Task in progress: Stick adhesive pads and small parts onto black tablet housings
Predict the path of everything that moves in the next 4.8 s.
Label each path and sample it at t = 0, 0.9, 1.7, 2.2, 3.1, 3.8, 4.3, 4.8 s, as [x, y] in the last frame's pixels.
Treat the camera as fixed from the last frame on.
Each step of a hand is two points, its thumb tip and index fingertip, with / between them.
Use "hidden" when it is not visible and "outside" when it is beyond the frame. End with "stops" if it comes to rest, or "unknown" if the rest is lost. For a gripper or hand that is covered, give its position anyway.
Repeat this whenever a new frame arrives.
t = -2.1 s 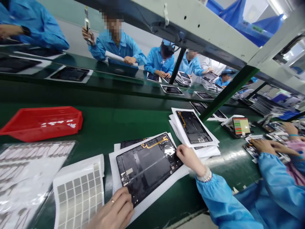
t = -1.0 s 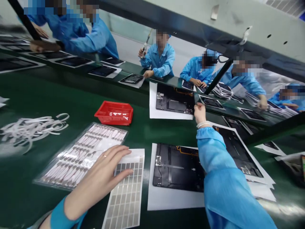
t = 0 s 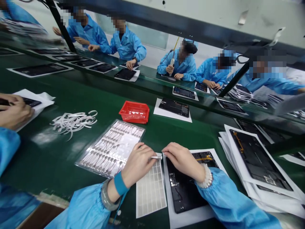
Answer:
small gray adhesive pad: hidden [158, 158] [175, 187] stops
left hand: [155, 157]/[156, 160] [158, 156]/[156, 157] [172, 199]/[175, 196] [170, 199]/[174, 195] [170, 199]/[177, 195] [175, 197]/[178, 195] [176, 198]/[177, 188] [152, 169]/[150, 173]
right hand: [166, 152]/[162, 154] [161, 157]/[162, 161] [179, 182]/[179, 186] [178, 182]/[179, 188] [178, 182]/[179, 188] [186, 170]/[184, 168] stops

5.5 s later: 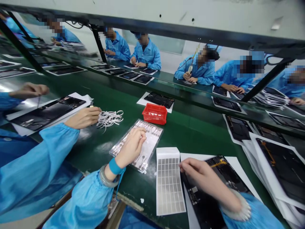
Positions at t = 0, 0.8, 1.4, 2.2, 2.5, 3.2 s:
small round part with wires: [144, 132] [150, 148] [146, 152] [150, 151] [158, 151] [234, 202]
left hand: [143, 135]/[144, 138] [146, 144]/[149, 148] [143, 153]/[149, 149] [147, 154]/[151, 151] [140, 144]/[147, 137] [222, 216]/[222, 207]
right hand: [182, 163]/[181, 173] [146, 146]/[147, 156] [142, 155]/[146, 157] [147, 152]/[150, 158] [157, 154]/[160, 157] [237, 195]/[235, 205]

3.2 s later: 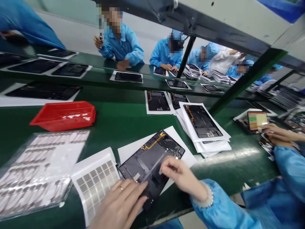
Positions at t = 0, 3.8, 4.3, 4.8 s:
black tablet housing on white sheet: [158, 101] [158, 101] [151, 99] [151, 115]
right hand: [162, 165]/[162, 173] [216, 115]/[214, 114] [164, 103]/[166, 102] unknown

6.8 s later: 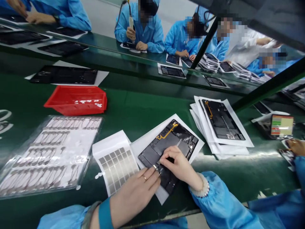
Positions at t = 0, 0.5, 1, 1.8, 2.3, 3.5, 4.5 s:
left hand: [155, 184]/[159, 180] [144, 180]/[154, 176] [144, 180]/[153, 175] [146, 182]/[154, 177] [151, 177]/[155, 176] [156, 175]/[155, 172] [153, 172]/[155, 173]
right hand: [160, 159]/[160, 163] [157, 162]/[157, 167] [157, 162]/[157, 167] [157, 162]/[157, 167] [169, 146]/[166, 144] [166, 149]/[164, 151] [165, 149]/[164, 151]

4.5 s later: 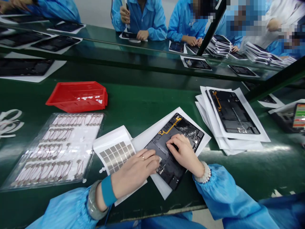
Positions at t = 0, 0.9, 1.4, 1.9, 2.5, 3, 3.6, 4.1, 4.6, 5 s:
small round part with wires: hidden hidden hidden hidden hidden hidden hidden hidden [43, 147] [42, 157]
left hand: [156, 167]/[157, 169] [46, 157]/[54, 155] [51, 150]/[59, 149] [52, 153]/[52, 159] [35, 158]/[43, 159] [39, 154]/[46, 156] [42, 156]/[42, 158] [54, 150]/[49, 148] [34, 156]/[48, 149] [28, 169]/[51, 156]
right hand: [168, 144]/[167, 146] [166, 147]/[167, 148] [134, 161]/[140, 164] [86, 170]/[90, 176] [41, 169]/[41, 180] [43, 180]/[61, 179] [38, 180]/[55, 180] [43, 175]/[52, 180] [42, 151]/[52, 157] [39, 155]/[43, 160]

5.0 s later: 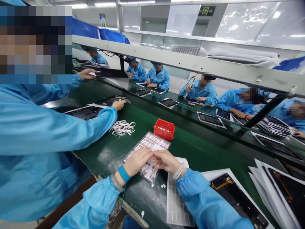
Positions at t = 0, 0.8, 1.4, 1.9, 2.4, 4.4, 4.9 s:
small round part with wires: [152, 153] [160, 152] [162, 155] [200, 180] [268, 220] hidden hidden
left hand: [149, 156]/[154, 155] [159, 152]/[158, 152] [159, 153]/[159, 157] [199, 184]/[198, 188] outside unknown
right hand: [151, 151]/[151, 155] [159, 151]/[159, 153] [165, 153]/[163, 157] [199, 177]/[199, 182] [266, 218]/[265, 224] [237, 145]/[241, 144] unknown

